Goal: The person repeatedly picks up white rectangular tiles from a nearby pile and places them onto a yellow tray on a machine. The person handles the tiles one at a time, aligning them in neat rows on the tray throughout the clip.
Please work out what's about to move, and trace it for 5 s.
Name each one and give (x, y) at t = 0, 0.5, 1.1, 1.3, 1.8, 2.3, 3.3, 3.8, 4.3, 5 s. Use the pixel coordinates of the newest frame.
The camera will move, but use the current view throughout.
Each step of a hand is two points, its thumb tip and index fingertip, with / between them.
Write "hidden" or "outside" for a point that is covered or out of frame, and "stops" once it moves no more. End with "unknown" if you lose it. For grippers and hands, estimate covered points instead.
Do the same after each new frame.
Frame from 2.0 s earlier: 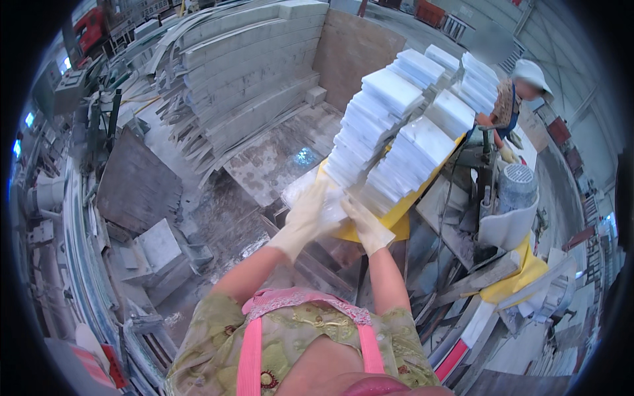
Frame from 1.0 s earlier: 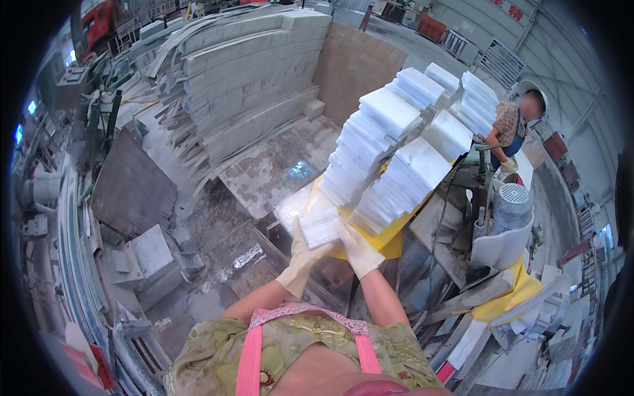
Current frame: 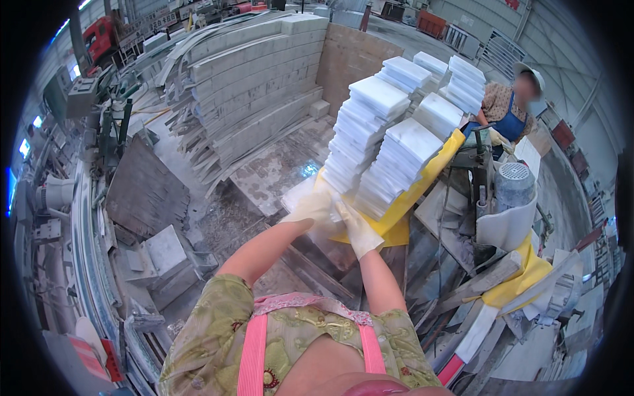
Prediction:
bunch of white marble tiles: (328, 211) (329, 212) (318, 204) (316, 203) (322, 210) (315, 203) (318, 204) (319, 203) (318, 203) (322, 207)
white square marble tile: hidden hidden hidden (460, 355) (464, 350) (459, 354) (467, 346) (466, 346) (472, 337) (371, 241)
left hand: (329, 228)/(320, 202) (331, 224)/(323, 204) (325, 219)/(305, 201) (323, 212)/(307, 188) (330, 219)/(312, 196) (321, 213)/(305, 190) (322, 216)/(305, 191) (322, 216)/(306, 192) (322, 215)/(305, 193) (338, 219)/(314, 197)
right hand: (341, 206)/(340, 198) (447, 296)/(453, 290) (441, 347)/(455, 357) (446, 353)/(456, 356) (447, 363)/(468, 348) (449, 361)/(465, 348) (459, 358)/(475, 351) (448, 352)/(473, 337) (459, 345)/(474, 332) (384, 244)/(379, 239)

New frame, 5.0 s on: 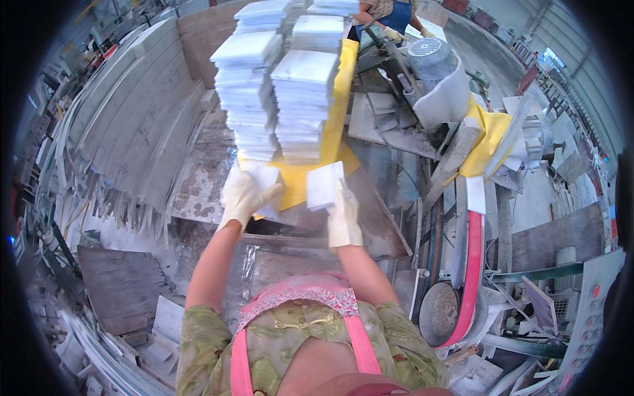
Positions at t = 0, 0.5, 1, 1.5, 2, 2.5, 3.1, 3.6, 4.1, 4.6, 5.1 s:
white square marble tile: (325, 186) (288, 190) (284, 188) hidden hidden hidden hidden hidden hidden hidden hidden
left hand: (281, 187)/(248, 182) (281, 188)/(251, 180) (286, 201)/(253, 168) (283, 201)/(251, 172) (282, 203)/(253, 173) (281, 203)/(255, 171) (283, 204)/(249, 171) (268, 200)/(246, 172) (274, 192)/(253, 165) (274, 193)/(255, 165) (271, 195)/(249, 167)
right hand: (339, 182)/(331, 179) (274, 197)/(286, 184) (283, 205)/(282, 185) (275, 177)/(271, 174) (280, 178)/(277, 174) (289, 200)/(286, 178) (276, 196)/(275, 175) (274, 229)/(286, 175) (279, 219)/(288, 170) (294, 214)/(293, 178) (276, 218)/(284, 170)

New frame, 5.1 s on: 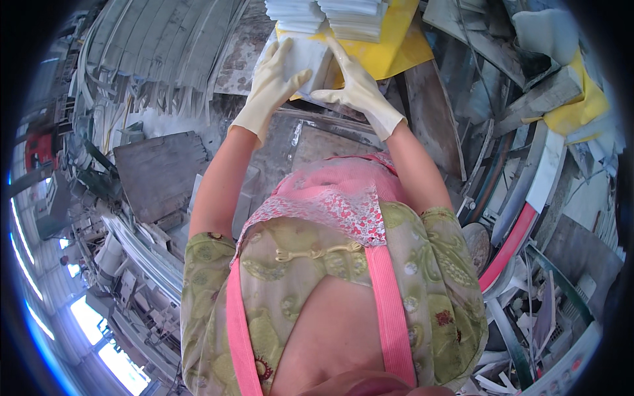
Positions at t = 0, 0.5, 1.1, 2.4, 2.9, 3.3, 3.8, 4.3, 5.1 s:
white square marble tile: (323, 71) (320, 70) (315, 38) outside hidden hidden hidden hidden hidden
left hand: (311, 73)/(287, 40) (308, 72)/(290, 40) (317, 76)/(297, 42) (320, 73)/(297, 38) (312, 75)/(290, 41) (308, 74)/(286, 43) (303, 66)/(284, 37) (295, 60)/(278, 35) (291, 62)/(274, 35)
right hand: (315, 100)/(332, 45) (304, 102)/(335, 42) (300, 86)/outside outside (350, 74)/(344, 60) (327, 67)/(317, 45) (489, 195)/(489, 189) (512, 209)/(521, 231) (510, 219)/(530, 212)

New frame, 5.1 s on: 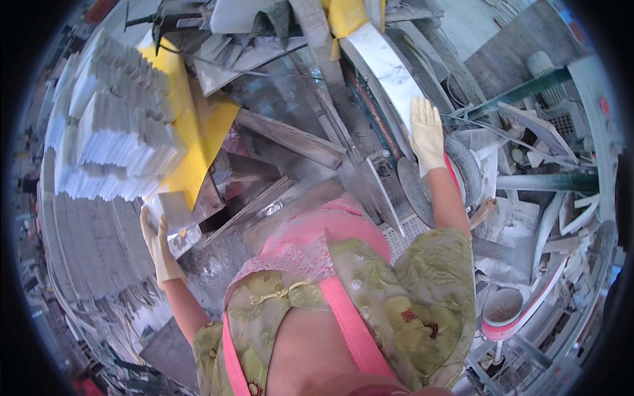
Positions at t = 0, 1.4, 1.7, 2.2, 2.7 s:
white square marble tile: (418, 117) (215, 162) (180, 198) (173, 200) hidden
left hand: (163, 215)/(145, 207) (178, 207)/(151, 199) (179, 205)/(154, 199) (190, 211)/(153, 205) (195, 218)/(154, 231)
right hand: (411, 126)/(416, 100) (233, 148)/(236, 145) (179, 204)/(186, 184) (197, 206)/(189, 181) (159, 196)/(167, 194)

